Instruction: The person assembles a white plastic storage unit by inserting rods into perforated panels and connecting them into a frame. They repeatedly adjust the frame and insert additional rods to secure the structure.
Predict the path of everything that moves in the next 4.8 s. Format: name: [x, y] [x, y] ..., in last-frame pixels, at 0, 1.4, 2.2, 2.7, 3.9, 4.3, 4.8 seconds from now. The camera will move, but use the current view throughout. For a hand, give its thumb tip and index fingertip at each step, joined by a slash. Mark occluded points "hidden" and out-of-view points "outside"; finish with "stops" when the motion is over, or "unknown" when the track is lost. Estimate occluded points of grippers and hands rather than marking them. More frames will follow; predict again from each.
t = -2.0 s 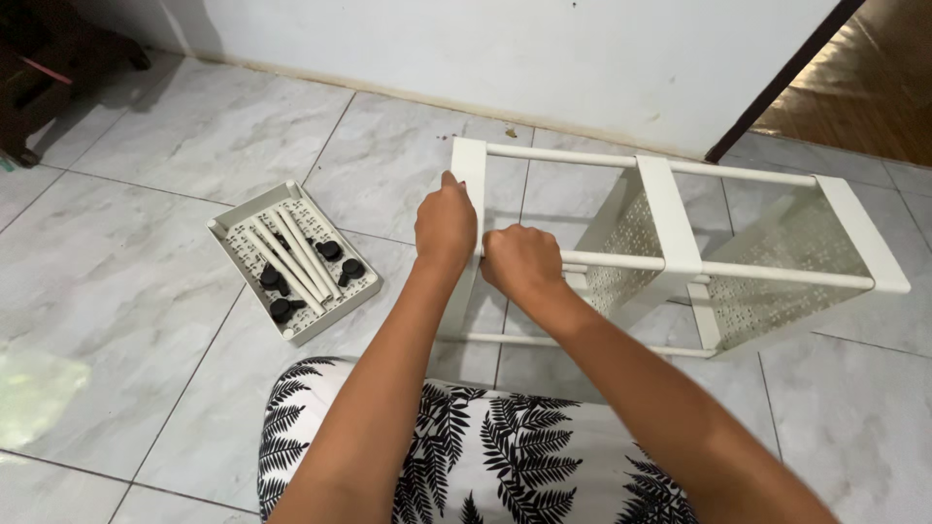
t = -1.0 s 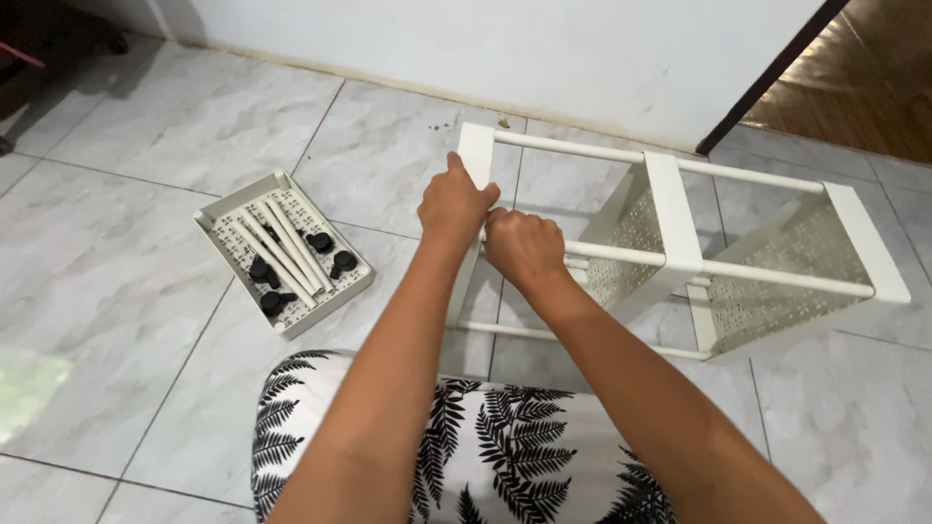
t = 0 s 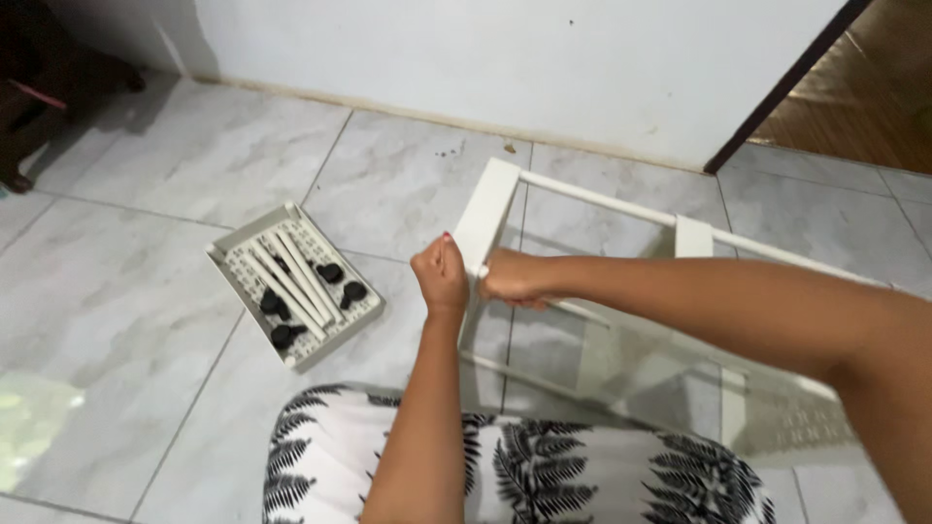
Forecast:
white plastic shelf frame: [684, 327] [706, 309] [716, 311] [700, 267] [627, 284] [633, 287] [637, 285]
empty white perforated tray: [481, 240] [474, 243] [488, 238] [474, 218] [452, 256] [457, 253] [457, 247]
white plastic rod: hidden hidden hidden [561, 169] [530, 179] [538, 180] [541, 177]
white plastic rod: [524, 378] [525, 374] [530, 368] [545, 247] [524, 233] [530, 234] [534, 232]
left hand: [447, 237]/[445, 266] [451, 225]/[457, 258] [518, 195]/[480, 183] [496, 215]/[459, 203] [446, 284]/[435, 307] stops
right hand: [490, 292]/[507, 296] [498, 289]/[510, 284] [612, 210]/[633, 218] [600, 214]/[620, 211] [467, 336]/[470, 333] [474, 322]/[474, 324] [464, 337]/[475, 336]

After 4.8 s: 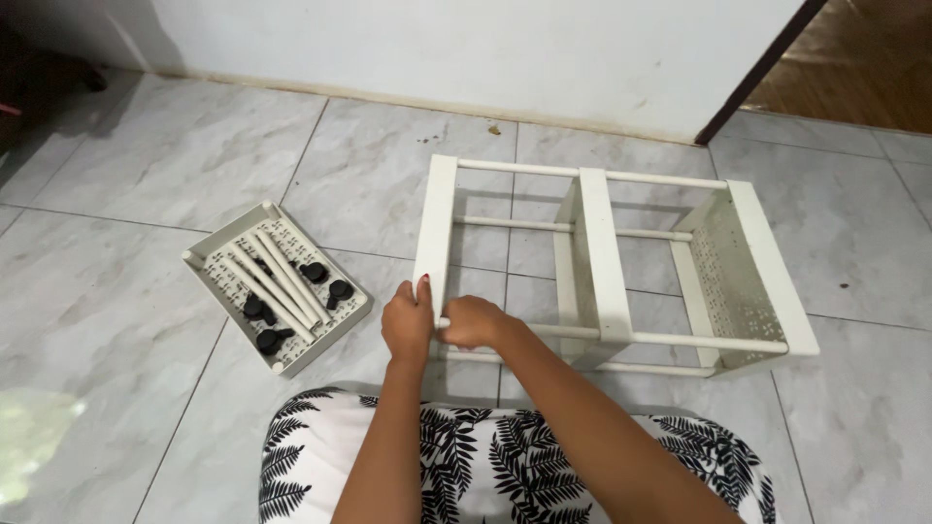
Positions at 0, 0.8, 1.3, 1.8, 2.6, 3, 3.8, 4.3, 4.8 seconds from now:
white plastic shelf frame: [619, 274] [631, 269] [616, 259] [613, 271] [641, 254] [640, 263] [653, 264] [653, 258] [698, 243]
empty white perforated tray: [435, 245] [428, 258] [434, 247] [433, 249] [419, 225] [416, 231] [401, 238] [403, 239] [390, 254]
white plastic rod: [517, 167] [523, 173] [515, 165] [511, 175] [527, 239] [518, 257] [532, 267] [516, 259] [564, 208]
white plastic rod: [513, 224] [517, 228] [512, 221] [507, 229] [528, 145] [528, 158] [533, 160] [528, 156] [593, 129]
left hand: [425, 278]/[418, 300] [409, 269]/[403, 288] [447, 284]/[419, 299] [451, 274]/[417, 260] [433, 309]/[396, 289] [424, 277]/[385, 260] [359, 211]/[365, 215] [368, 213]/[374, 217] [353, 263]/[357, 266]
right hand: [447, 336]/[459, 333] [482, 327]/[486, 327] [469, 346]/[481, 319] [584, 278]/[615, 268] [560, 321]/[615, 312] [552, 338]/[570, 350] [433, 271]/[455, 278] [555, 227]/[566, 222] [624, 201]/[630, 197]

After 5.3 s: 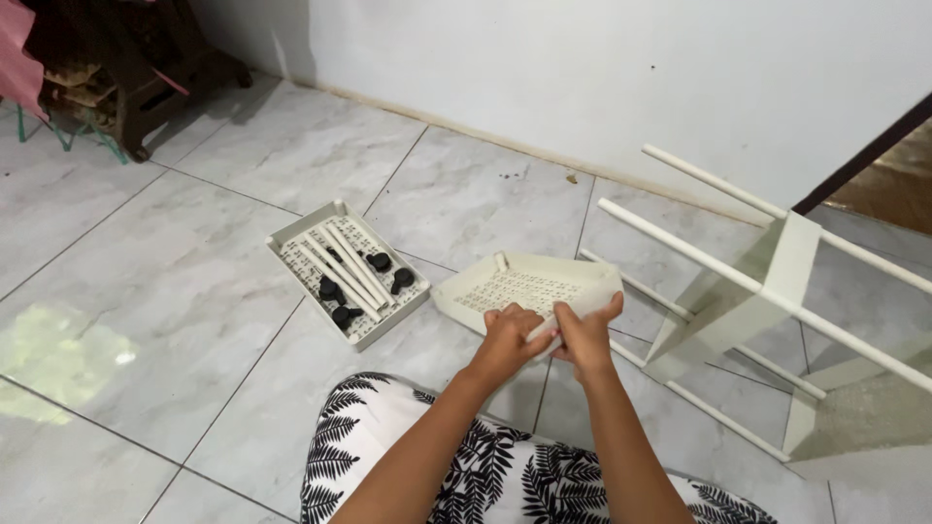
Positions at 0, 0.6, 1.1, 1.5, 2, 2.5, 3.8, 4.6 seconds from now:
white plastic shelf frame: [779, 320] [779, 320] [779, 320] [779, 320] [779, 320] [779, 320] [746, 345] [752, 348]
empty white perforated tray: [527, 295] [483, 261] [461, 241] [438, 246] [444, 255] [445, 271] stops
white perforated tray of rods and casters: [348, 274] [344, 271] [361, 252] [355, 241] [357, 242] [362, 249] stops
white plastic rod: [679, 245] [679, 245] [679, 245] [679, 245] [679, 245] [679, 245] [589, 287] [593, 287]
white plastic rod: [714, 180] [714, 180] [714, 180] [714, 180] [714, 180] [714, 180] [625, 197] [630, 198]
left hand: [554, 338]/[545, 333] [409, 310]/[407, 304] [385, 308]/[396, 300] [373, 304]/[377, 294] [416, 326]/[404, 308] [438, 300]/[440, 282] [701, 340]/[690, 323] [703, 330]/[693, 324]
right hand: [557, 304]/[621, 296] [508, 313]/[552, 290] [454, 316]/[455, 298] [390, 326]/[404, 301] [456, 329]/[461, 319] [650, 280]/[677, 255] [700, 344]/[740, 299] [699, 340]/[742, 300]

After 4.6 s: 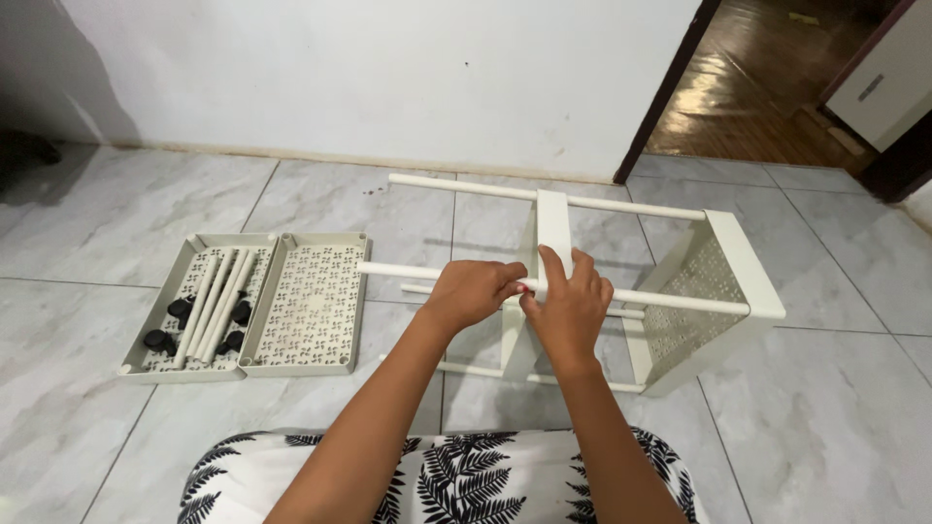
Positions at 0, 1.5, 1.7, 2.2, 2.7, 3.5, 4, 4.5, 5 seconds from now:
white plastic rod: [444, 275] [440, 280] [441, 276] [440, 276] [436, 276] [442, 304] [432, 323] [449, 321] [346, 329]
left hand: [522, 284]/[517, 281] [520, 288]/[502, 288] [520, 299]/[507, 281] [515, 299]/[508, 291] [521, 284]/[525, 265] [513, 306]/[499, 303] [520, 304]/[513, 294] [508, 250]/[506, 288] [289, 245]/[317, 252]
right hand: [526, 294]/[544, 248] [526, 290]/[546, 246] [528, 287]/[546, 247] [530, 294]/[544, 246] [537, 288]/[545, 247] [531, 288]/[550, 246] [528, 291]/[546, 249] [522, 291]/[544, 249] [357, 381]/[361, 364]

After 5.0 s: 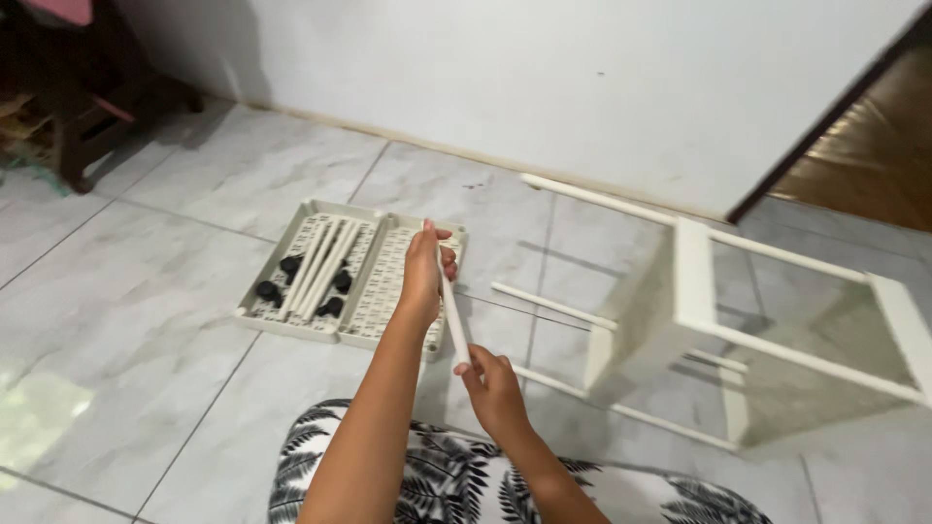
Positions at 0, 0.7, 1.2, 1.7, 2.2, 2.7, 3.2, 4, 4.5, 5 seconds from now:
white plastic shelf frame: [721, 332] [721, 332] [721, 332] [721, 332] [721, 332] [734, 332] [695, 355] [693, 347] [698, 355] [697, 354]
white plastic rod: [451, 313] [383, 274] [366, 248] [340, 267] stops
white plastic rod: [599, 199] [599, 199] [599, 199] [599, 199] [599, 199] [594, 196] [535, 235] [519, 244] [529, 230] [527, 231]
left hand: [428, 224]/[450, 236] [374, 302]/[368, 294] [337, 295]/[325, 286] [321, 303]/[318, 298] [437, 293]/[431, 261] [603, 307]/[618, 280] [620, 254]/[617, 244] [620, 244]/[599, 253] [609, 250]/[623, 232] [602, 268]/[642, 230]
right hand: [462, 367]/[465, 352] [377, 305]/[375, 302] [347, 285]/[363, 264] [333, 302]/[331, 292] [486, 274]/[479, 250] [661, 233]/[682, 210] [631, 269]/[648, 242] [634, 274]/[642, 242] [631, 269]/[642, 240] [631, 267]/[641, 241]

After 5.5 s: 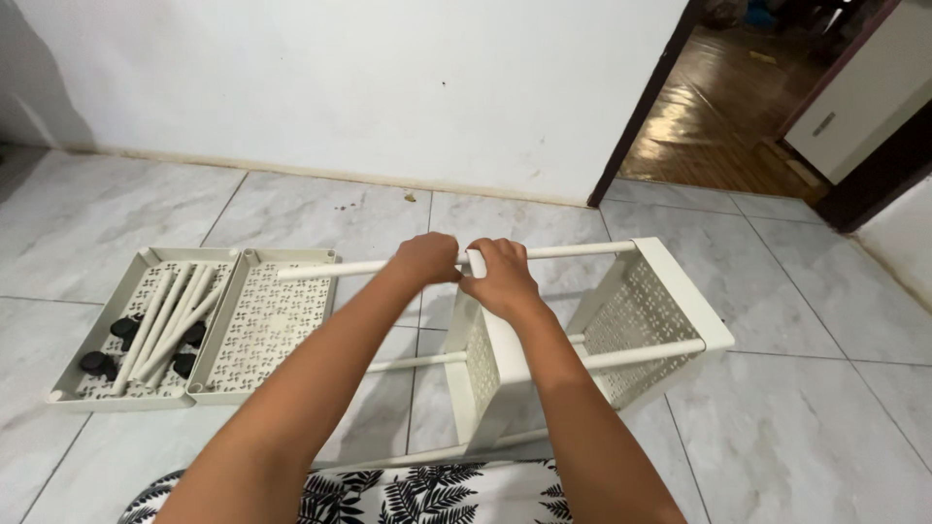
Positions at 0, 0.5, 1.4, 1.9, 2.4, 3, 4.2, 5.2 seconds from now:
white plastic shelf frame: [575, 338] [575, 340] [576, 345] [589, 353] [607, 346] [607, 346] [597, 326] [546, 260]
white plastic rod: [371, 268] [375, 278] [382, 292] [400, 260] [240, 332] [176, 314] [207, 313] [207, 313]
left hand: [454, 279]/[448, 255] [464, 273]/[446, 269] [455, 310]/[452, 306] [420, 199]/[428, 211] [209, 285]/[221, 274] [161, 361]/[172, 350] [435, 429]/[438, 396] [468, 365]/[450, 360]
right hand: [465, 286]/[472, 252] [466, 282]/[471, 254] [468, 287]/[478, 251] [459, 272]/[469, 242] [248, 388]/[246, 388] [172, 359]/[165, 347] [480, 290]/[491, 246] [480, 321]/[494, 298]

